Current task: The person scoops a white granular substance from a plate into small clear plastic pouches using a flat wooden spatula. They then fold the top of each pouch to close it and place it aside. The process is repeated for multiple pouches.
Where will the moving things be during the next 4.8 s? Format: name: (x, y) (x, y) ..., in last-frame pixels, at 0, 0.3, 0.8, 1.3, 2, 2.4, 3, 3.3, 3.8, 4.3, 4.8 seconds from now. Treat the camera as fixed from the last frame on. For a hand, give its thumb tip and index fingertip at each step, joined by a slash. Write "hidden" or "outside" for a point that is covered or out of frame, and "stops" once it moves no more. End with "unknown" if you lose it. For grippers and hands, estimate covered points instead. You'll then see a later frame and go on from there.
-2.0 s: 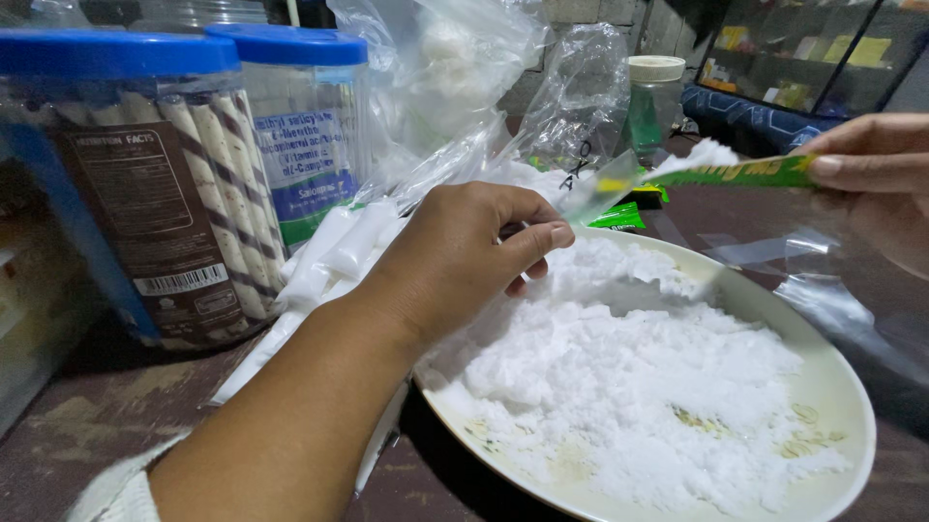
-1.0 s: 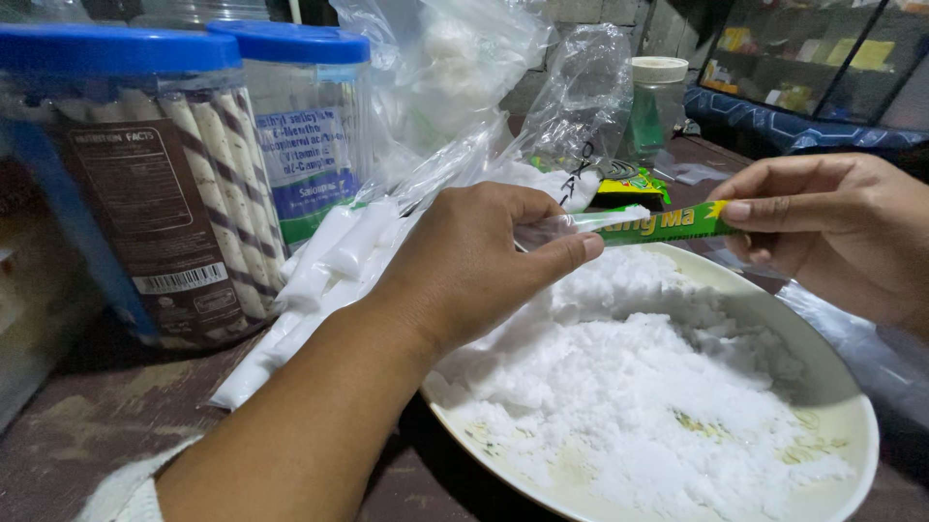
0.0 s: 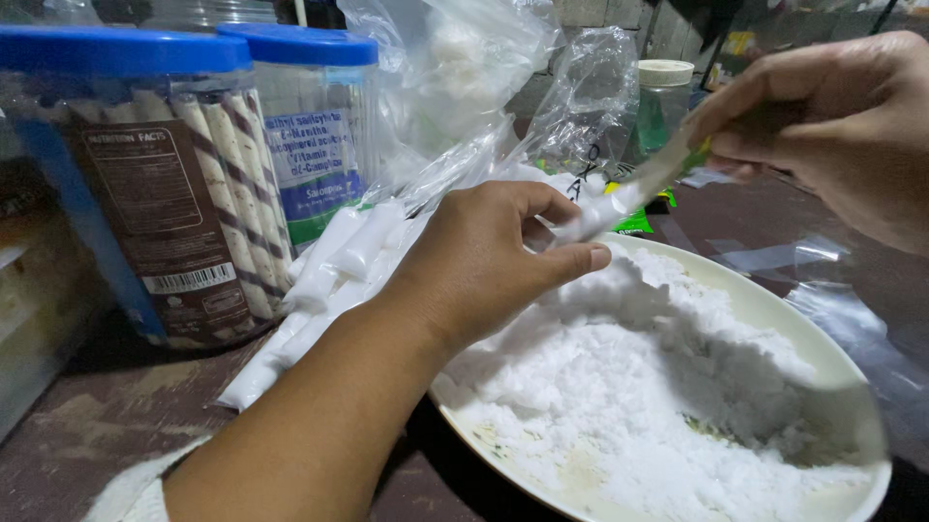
green folded cardboard scoop: (660, 171) (665, 171) (675, 175) (770, 174) (687, 306) (675, 292) (683, 271) (660, 286) (738, 194) (733, 183) (673, 236)
clear plastic pouch filled with white powder: (563, 235) (561, 242) (561, 246) (554, 229) (560, 202) (563, 205) (569, 200) (572, 202) (586, 201) (598, 215) (576, 242)
left hand: (605, 264)/(576, 233) (604, 278)/(576, 240) (595, 282)/(573, 249) (586, 244)/(572, 247) (563, 194)/(573, 226) (564, 195)/(575, 228) (565, 199)/(573, 229) (566, 201)/(572, 231) (579, 211)/(584, 241) (593, 233)/(589, 254) (624, 254)/(589, 271)
right hand: (717, 128)/(697, 134) (727, 130)/(707, 130) (743, 130)/(727, 132) (846, 164)/(837, 171) (744, 287)/(743, 279) (740, 283)/(730, 276) (759, 260)/(746, 252) (699, 293)/(690, 293) (820, 183)/(802, 199) (829, 165)/(822, 174) (747, 220)/(731, 223)

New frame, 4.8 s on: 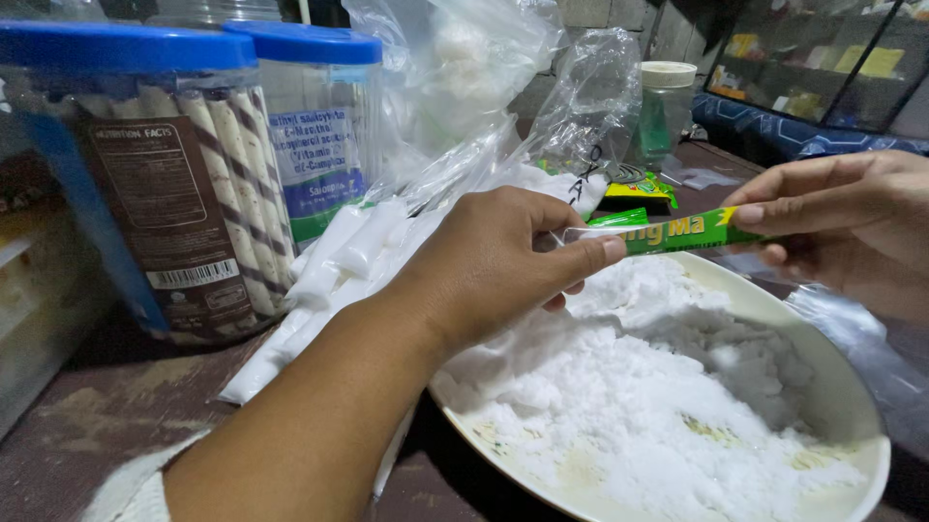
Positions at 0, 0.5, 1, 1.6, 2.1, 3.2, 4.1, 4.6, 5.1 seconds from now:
green folded cardboard scoop: (672, 232) (663, 186) (678, 174) (748, 129) (737, 305) stops
clear plastic pouch filled with white powder: (576, 236) (580, 236) (591, 242) (595, 224) (519, 206) (568, 250) (666, 214) (674, 225) (638, 225)
left hand: (624, 248)/(588, 266) (651, 258)/(616, 260) (632, 276)/(607, 262) (621, 243)/(598, 262) (596, 86)/(607, 115) (634, 163)/(631, 211) (668, 254)/(673, 293) (662, 303)/(673, 316) (629, 126)/(673, 183)
right hand: (746, 216)/(730, 220) (741, 125)/(726, 133) (761, 110)/(744, 116) (836, 105)/(818, 117) (716, 160)/(686, 171) (652, 87)/(625, 124) (713, 65)/(705, 86) (718, 59)/(704, 88) (705, 42)/(711, 63)

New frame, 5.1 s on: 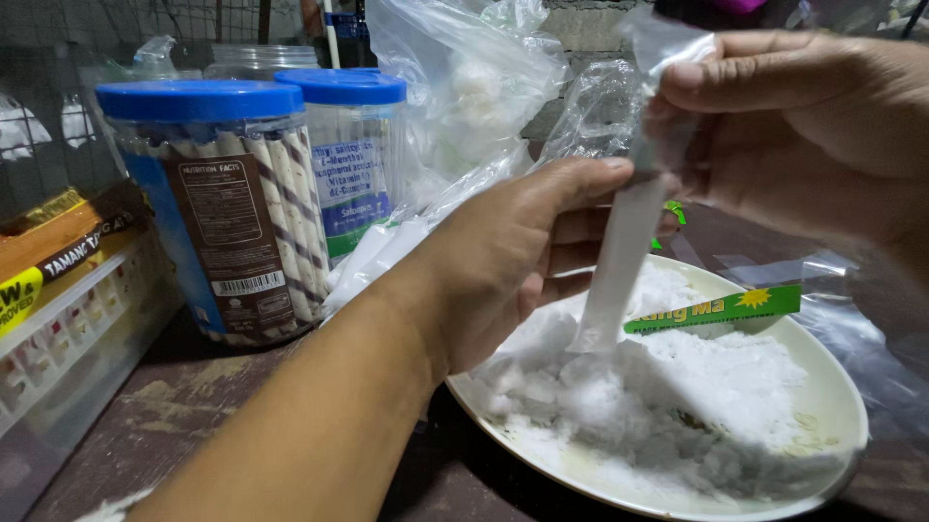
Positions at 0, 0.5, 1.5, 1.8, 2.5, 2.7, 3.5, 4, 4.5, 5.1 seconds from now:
clear plastic pouch filled with white powder: (627, 239) (599, 267) (491, 206) (498, 221) (485, 214) (473, 216) (437, 233) (455, 207) (468, 217) (483, 364)
left hand: (612, 159)/(655, 204) (614, 213)/(639, 244) (551, 135)/(561, 176) (558, 157)/(566, 195) (564, 144)/(551, 190) (565, 146)/(538, 194) (523, 148)/(526, 190) (544, 124)/(546, 167) (560, 124)/(559, 186) (481, 294)/(508, 339)
right hand: (677, 88)/(684, 104) (669, 118)/(671, 141) (641, 273)/(644, 276) (625, 279)/(613, 259) (624, 260)/(622, 261) (627, 260)/(624, 262) (620, 272)/(608, 273) (607, 255)/(584, 231) (599, 259)/(560, 235) (630, 118)/(643, 131)

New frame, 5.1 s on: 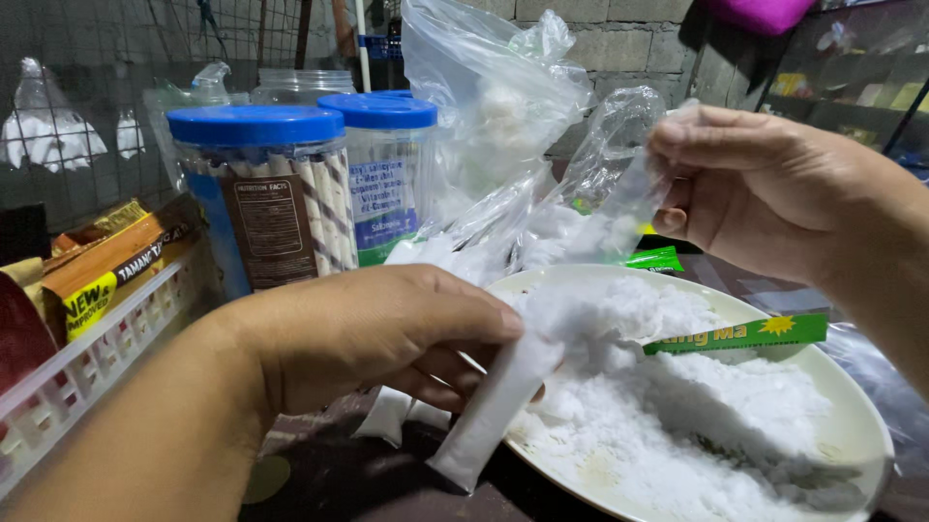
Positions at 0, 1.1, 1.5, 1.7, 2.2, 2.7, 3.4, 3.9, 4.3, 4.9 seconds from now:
clear plastic pouch filled with white powder: (508, 384) (478, 301) (549, 144) (758, 137) (619, 249) (590, 247) (639, 258) (600, 260) (605, 274) (631, 285)
left hand: (510, 317)/(533, 360) (500, 218)/(500, 219) (555, 36)/(554, 34) (649, 47)/(663, 54) (577, 163)/(591, 168) (581, 164)/(600, 176) (640, 178)/(651, 195) (631, 180)/(628, 185) (599, 181)/(605, 200) (631, 203)/(645, 231)
right hand: (656, 149)/(669, 161) (681, 154)/(695, 178) (632, 204)/(638, 232) (640, 168)/(647, 188) (677, 141)/(671, 134) (624, 195)/(621, 189) (661, 171)/(660, 184) (651, 177)/(645, 194) (626, 199)/(622, 205) (659, 164)/(662, 167)

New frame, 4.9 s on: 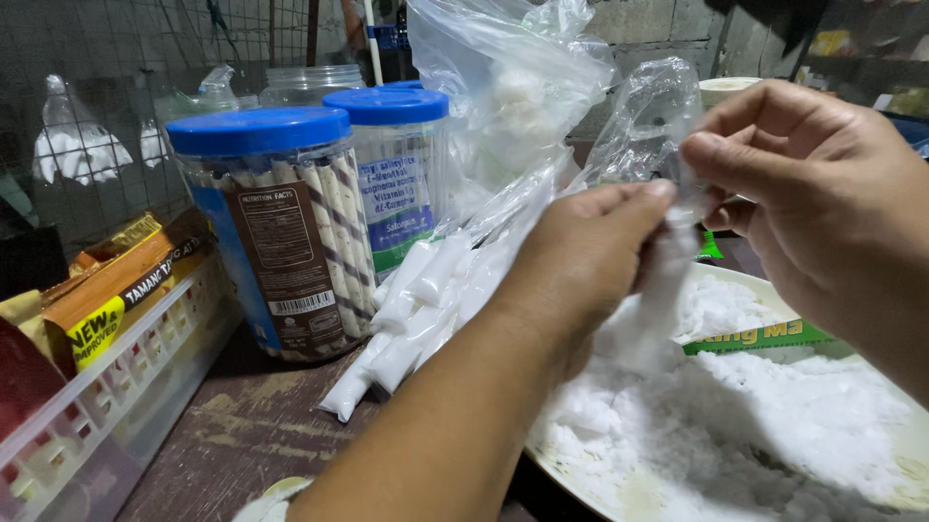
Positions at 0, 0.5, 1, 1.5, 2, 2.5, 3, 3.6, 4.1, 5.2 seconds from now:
clear plastic pouch filled with white powder: (663, 283) (694, 298) (654, 362) (744, 251) (711, 278) (640, 273) (428, 312) (485, 301) hidden (462, 300)
left hand: (661, 191)/(678, 221) (704, 203)/(753, 236) (736, 238)/(750, 287) (735, 266)/(752, 312) (714, 272)/(747, 329) (645, 252)/(677, 303) (468, 220)/(484, 226) (467, 259)/(455, 197) (580, 217)/(587, 178) (693, 248)/(698, 200)
right hand: (694, 145)/(697, 148) (764, 132)/(759, 136) (806, 127)/(821, 135) (825, 136)/(843, 136) (840, 134)/(840, 143) (823, 139)/(806, 156) (806, 161)/(813, 159) (852, 137)/(855, 145) (915, 210)/(922, 212) (860, 197)/(859, 194)

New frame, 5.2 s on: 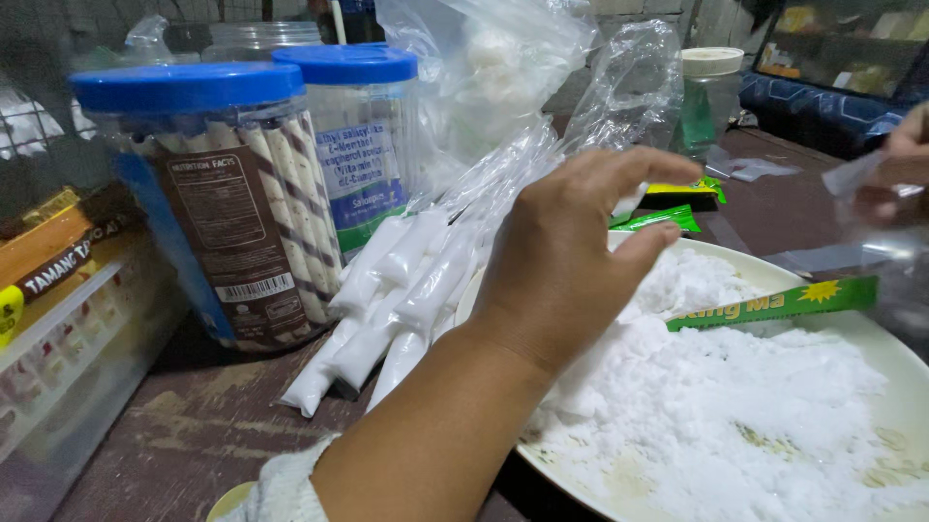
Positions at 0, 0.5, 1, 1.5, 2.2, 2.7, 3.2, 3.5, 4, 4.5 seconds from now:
empty clear plastic pouch: (859, 196) (787, 245) (715, 179) (720, 165) (645, 209) (610, 259) (614, 250) (627, 254) (632, 236) (630, 241)
left hand: (695, 221)/(701, 166) (707, 174)/(684, 155) (686, 189)/(636, 171) (651, 172)/(619, 204) (530, 259)/(514, 258) (485, 348)/(460, 338) (655, 281)/(619, 274) (647, 285)/(613, 308) (648, 255)/(623, 281) (639, 259)/(617, 279)
right hand: (848, 168)/(846, 165) (696, 184)/(681, 195) (799, 164)/(795, 163) (813, 134)/(818, 174) (741, 172)/(735, 173) (714, 194)/(703, 198) (664, 229)/(649, 233) (662, 237)/(658, 244) (667, 222)/(666, 228) (676, 222)/(673, 231)

